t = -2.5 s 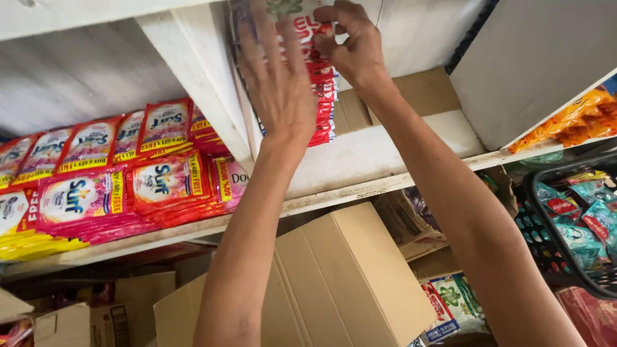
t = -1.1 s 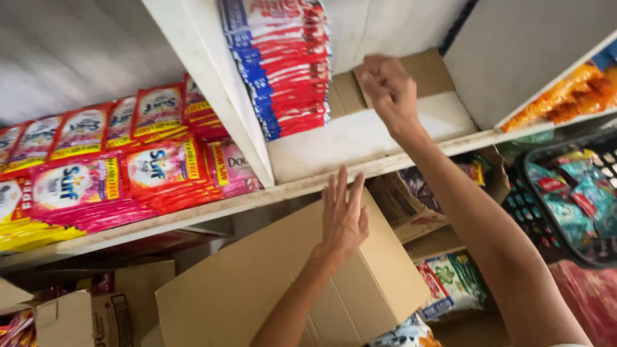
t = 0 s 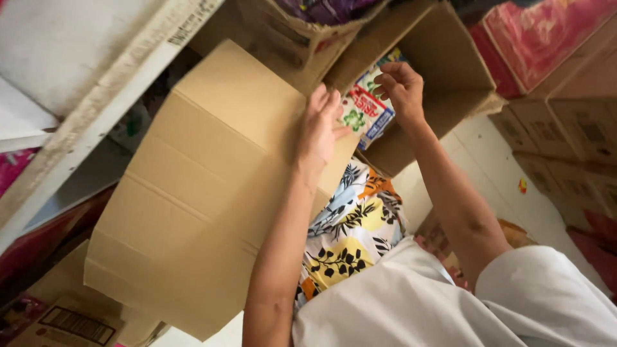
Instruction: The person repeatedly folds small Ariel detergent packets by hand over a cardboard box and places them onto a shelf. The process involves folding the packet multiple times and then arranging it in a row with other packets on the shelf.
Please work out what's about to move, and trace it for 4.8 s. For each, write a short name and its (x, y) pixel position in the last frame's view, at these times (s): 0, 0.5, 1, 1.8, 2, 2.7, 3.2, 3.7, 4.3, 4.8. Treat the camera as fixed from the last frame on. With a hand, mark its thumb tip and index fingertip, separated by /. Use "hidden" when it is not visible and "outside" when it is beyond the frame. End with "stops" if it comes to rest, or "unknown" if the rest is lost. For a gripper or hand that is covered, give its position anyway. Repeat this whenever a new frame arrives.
red and white Ariel detergent packet: (364, 116) (364, 104) (369, 98) (439, 12) (419, 29) (276, 118) (193, 161) (159, 176) (154, 186) (153, 182)
left hand: (335, 93)/(323, 87) (350, 83)/(344, 75) (343, 78)/(338, 73) (353, 72)/(358, 54) (334, 69)/(346, 56) (267, 132)/(259, 118) (217, 143)/(208, 145) (213, 140)/(206, 141) (204, 138)/(203, 132) (201, 135)/(200, 135)
right hand: (383, 75)/(381, 69) (373, 115)/(391, 95) (381, 107)/(383, 105) (438, 74)/(437, 39) (418, 50)/(411, 42) (305, 112)/(297, 55) (239, 140)/(238, 125) (228, 150)/(227, 138) (221, 146)/(220, 135) (215, 141)/(217, 133)

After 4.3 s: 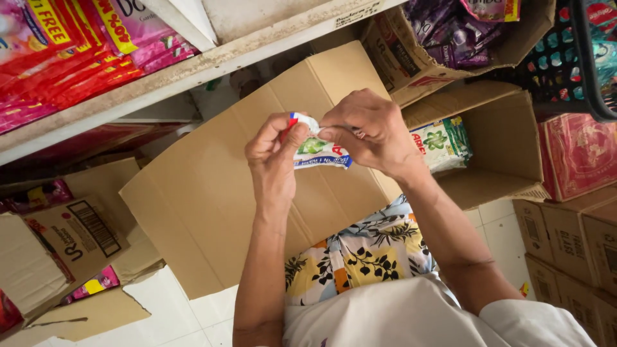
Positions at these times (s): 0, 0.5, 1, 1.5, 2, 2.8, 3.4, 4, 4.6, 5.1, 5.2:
red and white Ariel detergent packet: (318, 144) (315, 141) (316, 140) (311, 130) (313, 140) (311, 148) (293, 138) (297, 139) (293, 139) stops
left hand: (301, 125)/(302, 120) (299, 121)/(299, 121) (292, 124)/(283, 112) (290, 128)/(274, 105) (314, 127)/(306, 118) (317, 135)/(307, 119) (282, 119)/(276, 111) (291, 128)/(285, 119) (288, 125)/(283, 117) (270, 125)/(271, 116) (265, 122)/(265, 118)
right hand: (321, 137)/(326, 127) (317, 131)/(324, 126) (335, 117)/(338, 112) (336, 122)/(334, 115) (336, 124)/(335, 119) (324, 124)/(323, 121) (313, 136)/(316, 131) (307, 129)/(309, 121) (300, 125)/(308, 122) (301, 125)/(305, 117) (301, 127)/(304, 118)

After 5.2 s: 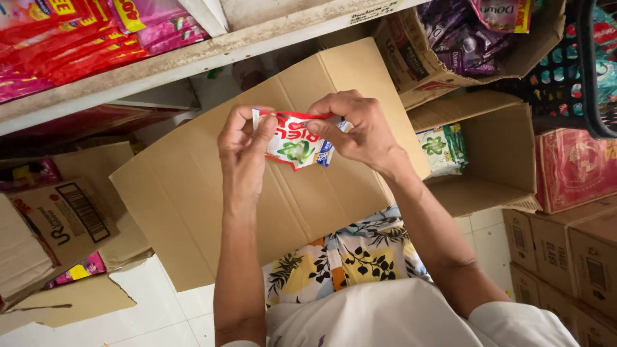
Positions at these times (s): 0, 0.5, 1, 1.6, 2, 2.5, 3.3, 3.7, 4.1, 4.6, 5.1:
red and white Ariel detergent packet: (296, 138) (291, 132) (307, 125) (319, 124) (317, 123) (318, 123) (316, 128) (314, 128) (312, 142) (307, 135) (303, 140)
left hand: (272, 119)/(271, 115) (272, 137)/(274, 127) (295, 137)/(281, 107) (309, 124)/(308, 119) (306, 120)/(300, 121) (302, 120)/(297, 121) (304, 137)/(301, 132) (304, 135)/(304, 131) (314, 141)/(312, 129) (298, 132)/(297, 121) (298, 139)/(294, 126)
right hand: (308, 126)/(312, 117) (318, 130)/(324, 124) (328, 123)/(330, 114) (338, 123)/(339, 113) (342, 119)/(342, 105) (349, 111)/(350, 107) (336, 130)/(333, 115) (334, 135)/(329, 115) (335, 133)/(334, 126) (338, 122)/(339, 116) (326, 139)/(328, 123)

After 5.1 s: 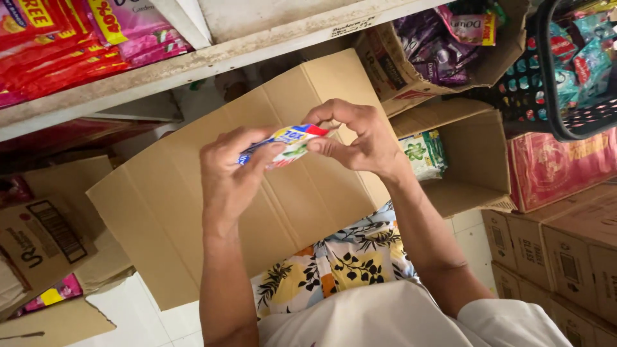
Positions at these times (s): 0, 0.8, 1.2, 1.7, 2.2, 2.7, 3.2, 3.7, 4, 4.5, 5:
red and white Ariel detergent packet: (286, 145) (297, 141) (297, 137) (292, 140) (293, 137) (294, 138) (304, 132) (306, 132) (307, 132) (302, 133) (311, 130)
left hand: (281, 144)/(277, 132) (282, 144)/(280, 128) (280, 143)/(278, 131) (279, 142)/(278, 128) (282, 142)/(279, 134) (286, 145)/(284, 135) (292, 138)/(283, 133) (295, 138)/(288, 132) (296, 139)/(287, 130) (299, 146)/(287, 124) (300, 129)/(298, 126)
right hand: (309, 144)/(311, 128) (316, 144)/(324, 140) (314, 137)/(317, 122) (310, 140)/(311, 130) (306, 136)/(307, 132) (307, 126)/(310, 124) (327, 131)/(321, 105) (331, 128)/(334, 113) (326, 138)/(328, 122) (330, 125)/(331, 116) (324, 133)/(327, 124)

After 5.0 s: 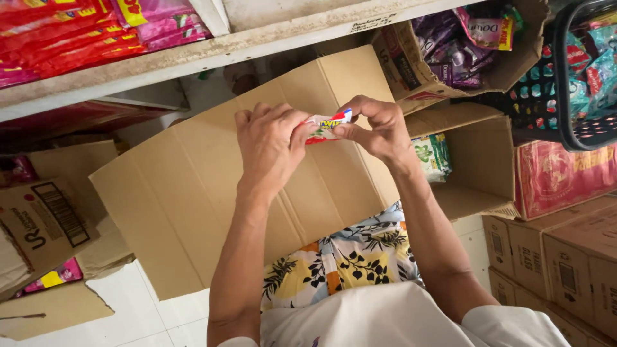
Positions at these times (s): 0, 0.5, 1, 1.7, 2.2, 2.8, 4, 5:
red and white Ariel detergent packet: (322, 127) (323, 126) (318, 133) (314, 133) (304, 137) (304, 140) (309, 141) (313, 145)
left hand: (312, 126)/(309, 123) (316, 131)/(309, 130) (312, 133)/(308, 126) (310, 132)/(313, 130) (306, 137)/(298, 128) (302, 141)/(298, 134) (305, 151)/(300, 137) (305, 150)/(303, 141)
right hand: (334, 132)/(338, 123) (328, 130)/(330, 121) (326, 133)/(324, 119) (324, 123)/(329, 117) (326, 124)/(330, 118) (321, 134)/(321, 122) (321, 142)/(319, 129) (326, 135)/(327, 123)

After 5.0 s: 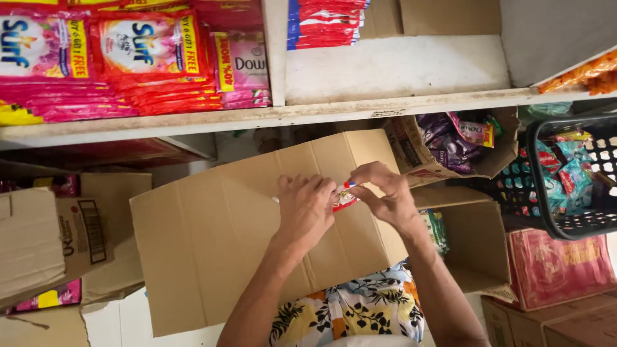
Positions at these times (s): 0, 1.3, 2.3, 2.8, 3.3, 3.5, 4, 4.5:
red and white Ariel detergent packet: (339, 197) (334, 174) (332, 178) (341, 182) (331, 177) (332, 182) stops
left hand: (332, 200)/(332, 192) (322, 171)/(315, 173) (329, 178)/(320, 164) (334, 179)/(331, 171) (327, 172)/(329, 167) (325, 174)/(325, 171) (320, 181)/(313, 172) (301, 191)/(267, 147)
right hand: (351, 190)/(353, 180) (367, 165)/(372, 150) (361, 177)/(363, 169) (346, 182)/(347, 178) (335, 177)/(337, 169) (333, 186)/(334, 175) (344, 197)/(341, 163) (362, 189)/(365, 180)

